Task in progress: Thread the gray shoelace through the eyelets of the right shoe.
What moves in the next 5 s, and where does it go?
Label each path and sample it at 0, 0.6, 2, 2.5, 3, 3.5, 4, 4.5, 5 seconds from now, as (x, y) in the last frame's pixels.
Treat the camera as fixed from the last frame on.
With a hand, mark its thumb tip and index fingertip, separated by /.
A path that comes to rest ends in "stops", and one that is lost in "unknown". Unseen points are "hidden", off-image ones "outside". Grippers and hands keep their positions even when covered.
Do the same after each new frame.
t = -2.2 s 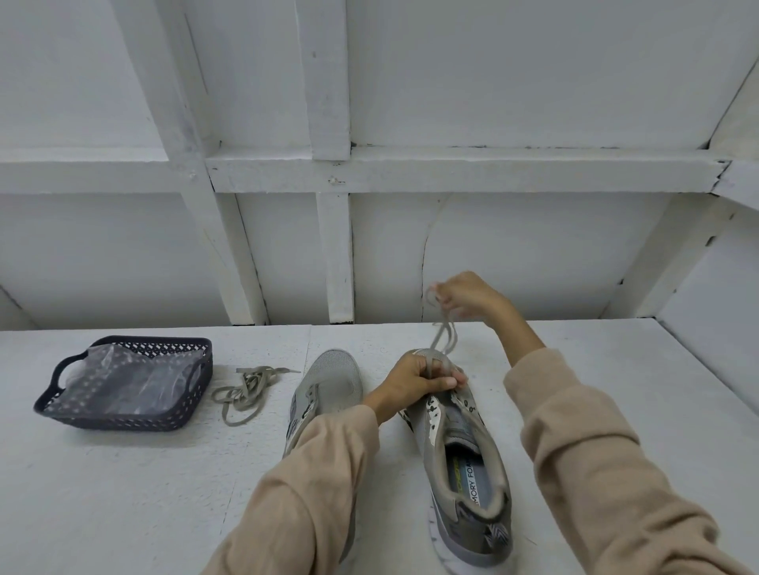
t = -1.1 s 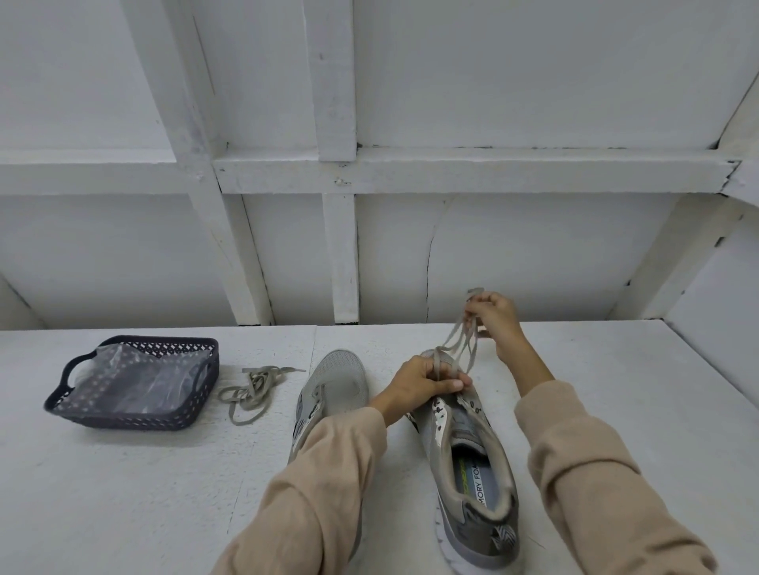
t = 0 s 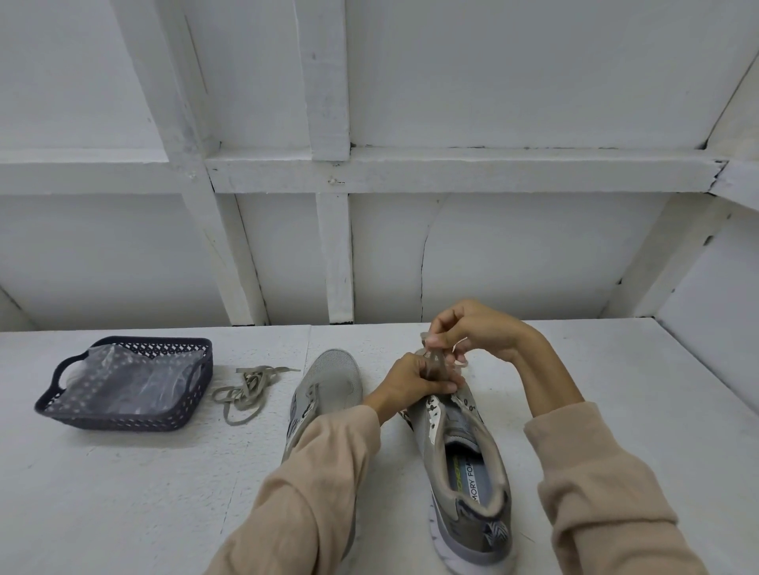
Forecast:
gray shoelace: (435, 353) (441, 305) (441, 340) (432, 336) (434, 334) (448, 320) (448, 319) (438, 316) (454, 331)
left hand: (456, 391)/(463, 380) (456, 390)/(463, 380) (454, 390)/(456, 371) (452, 391)/(458, 369) (454, 393)/(461, 363) (455, 388)/(458, 366) (453, 390)/(453, 356) (459, 395)/(446, 334) (436, 331)/(439, 311)
right hand: (425, 347)/(434, 349) (441, 255)/(442, 261) (440, 339)/(436, 323) (437, 339)/(442, 314) (438, 334)/(446, 305) (433, 248)/(428, 235) (419, 237)/(420, 238) (412, 253)/(413, 260) (444, 281)/(438, 280)

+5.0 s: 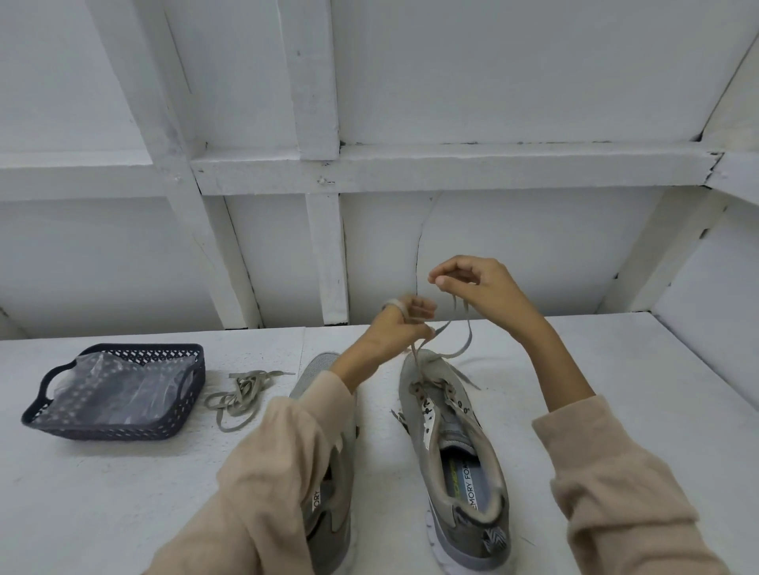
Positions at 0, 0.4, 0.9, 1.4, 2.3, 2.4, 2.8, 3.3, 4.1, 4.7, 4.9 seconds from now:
gray shoelace: (448, 332) (431, 335) (439, 319) (436, 324) (469, 320) (464, 324) (440, 325) (439, 315) (444, 343) stops
left hand: (431, 332)/(433, 312) (426, 329)/(435, 289) (431, 293)/(440, 276) (399, 221)/(407, 194) (433, 243)/(442, 272) (426, 249)/(448, 278) (438, 273)/(447, 284) (402, 256)/(407, 261) (441, 387)/(440, 388) (439, 384)/(439, 386) (425, 367)/(422, 367)
right hand: (437, 282)/(431, 280) (414, 305)/(417, 316) (457, 268)/(453, 277) (518, 193)/(507, 203) (442, 244)/(439, 245) (436, 264)/(435, 266) (447, 297)/(454, 255) (459, 359)/(453, 364) (446, 380)/(462, 382) (443, 394)/(461, 374) (446, 391)/(464, 371)

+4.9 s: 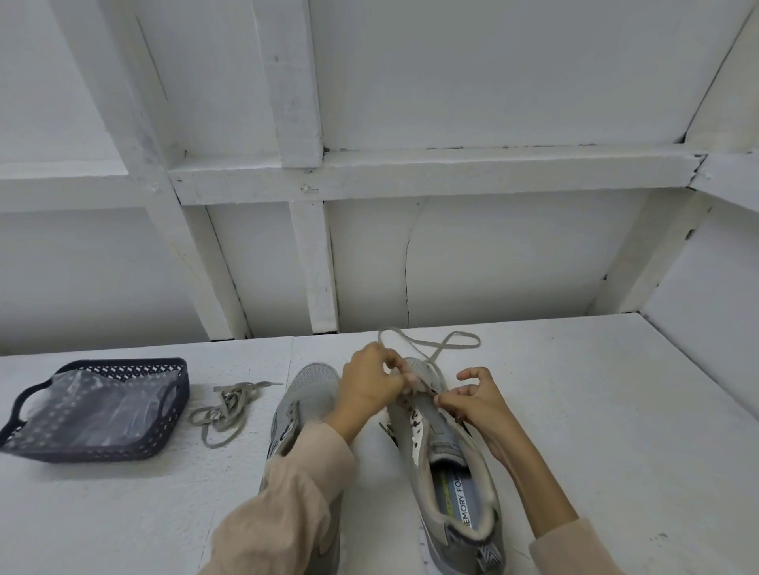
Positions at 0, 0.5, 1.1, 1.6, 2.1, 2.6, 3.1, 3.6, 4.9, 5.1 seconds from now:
gray shoelace: (429, 353) (413, 367) (441, 355) (427, 342) (458, 372) (438, 361) (423, 329) (405, 324) (410, 392) (408, 394)
left hand: (414, 377)/(411, 377) (380, 305)/(378, 307) (427, 393)/(435, 390) (441, 293)/(451, 279) (428, 362)/(423, 352) (428, 321)/(435, 305) (423, 258)/(435, 243) (346, 253)/(357, 237) (399, 396)/(400, 383) (397, 401)/(398, 389)
right hand: (436, 400)/(454, 379) (435, 399)/(449, 385) (433, 399)/(446, 390) (455, 348)/(443, 331) (501, 321)/(487, 327) (456, 376)/(456, 382) (412, 315)/(404, 288) (446, 332)/(436, 344) (418, 410)/(413, 406) (410, 406)/(411, 401)

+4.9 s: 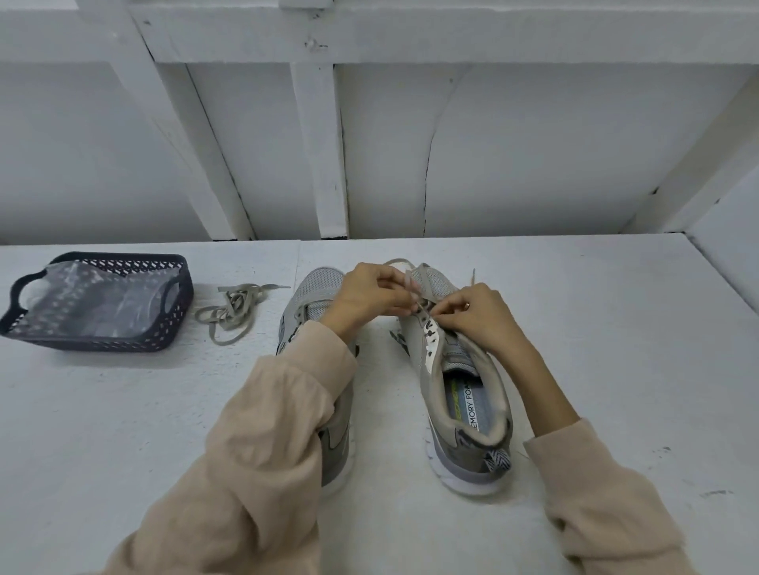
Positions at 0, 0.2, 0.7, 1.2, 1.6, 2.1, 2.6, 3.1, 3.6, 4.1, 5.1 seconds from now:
gray shoelace: (425, 302) (423, 304) (425, 305) (450, 304) (455, 280) (452, 295) (450, 270) (442, 243) (448, 213) (445, 281) (462, 278)
left hand: (413, 306)/(414, 293) (410, 310)/(412, 299) (415, 310)/(410, 304) (440, 313)/(411, 303) (441, 313)/(411, 288) (440, 314)/(414, 294) (439, 315)/(413, 289) (461, 324)/(459, 286) (467, 316)/(463, 300) (456, 296)/(462, 303) (460, 303)/(468, 309)
right hand: (431, 321)/(427, 317) (424, 317)/(425, 311) (421, 317)/(420, 310) (465, 288)/(461, 293) (528, 187)/(526, 193) (471, 279)/(478, 281) (464, 220)/(460, 219) (435, 155)/(437, 143) (449, 81)/(459, 61) (459, 288)/(461, 299) (460, 234)/(462, 228)

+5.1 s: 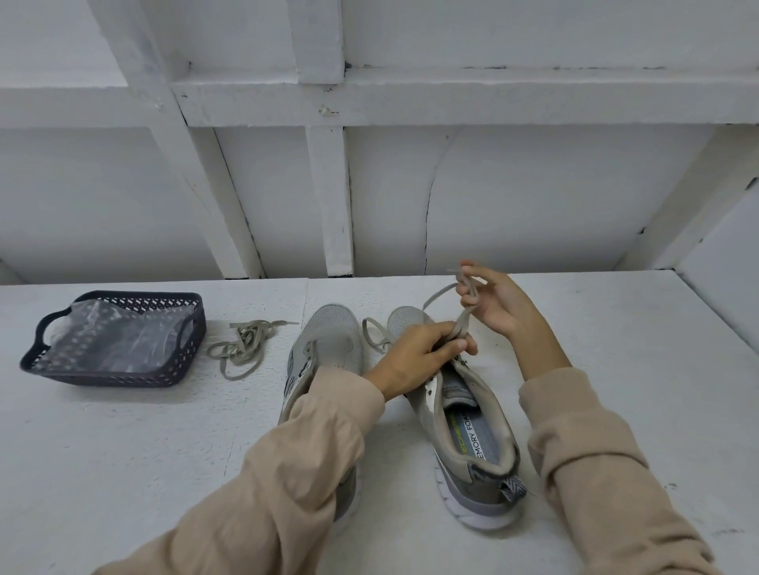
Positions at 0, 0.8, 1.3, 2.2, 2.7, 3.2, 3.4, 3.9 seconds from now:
gray shoelace: (463, 314) (486, 331) (457, 323) (453, 317) (459, 274) (455, 253) (457, 305) (453, 315)
left hand: (462, 338)/(470, 344) (465, 335)/(475, 344) (460, 323)/(464, 333) (460, 349)/(466, 332) stops
right hand: (459, 273)/(461, 267) (506, 307)/(501, 303) (457, 313)/(472, 340) (446, 310)/(451, 296) (461, 246)/(480, 217) (451, 163)/(465, 149) (442, 252)/(456, 248) (443, 309)/(456, 333)

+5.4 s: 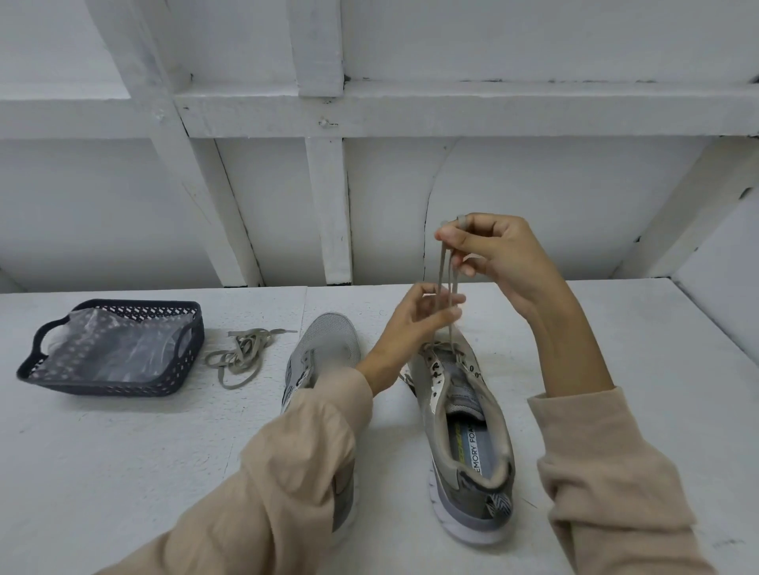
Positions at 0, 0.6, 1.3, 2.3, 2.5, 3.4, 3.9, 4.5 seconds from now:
gray shoelace: (448, 285) (456, 312) (454, 325) (454, 348) (449, 349) stops
left hand: (457, 311)/(451, 299) (409, 268)/(417, 251) (387, 256)/(382, 266) (380, 312)/(392, 298) (378, 308)/(386, 303) (418, 351)/(422, 353) (422, 355)/(427, 357) (451, 355)/(438, 346)
right hand: (440, 233)/(439, 240) (512, 241)/(528, 202) (540, 259)/(532, 233) (460, 314)/(456, 315) (463, 318)/(461, 318) (478, 360)/(473, 361) (475, 359)/(469, 362) (457, 370)/(466, 368)

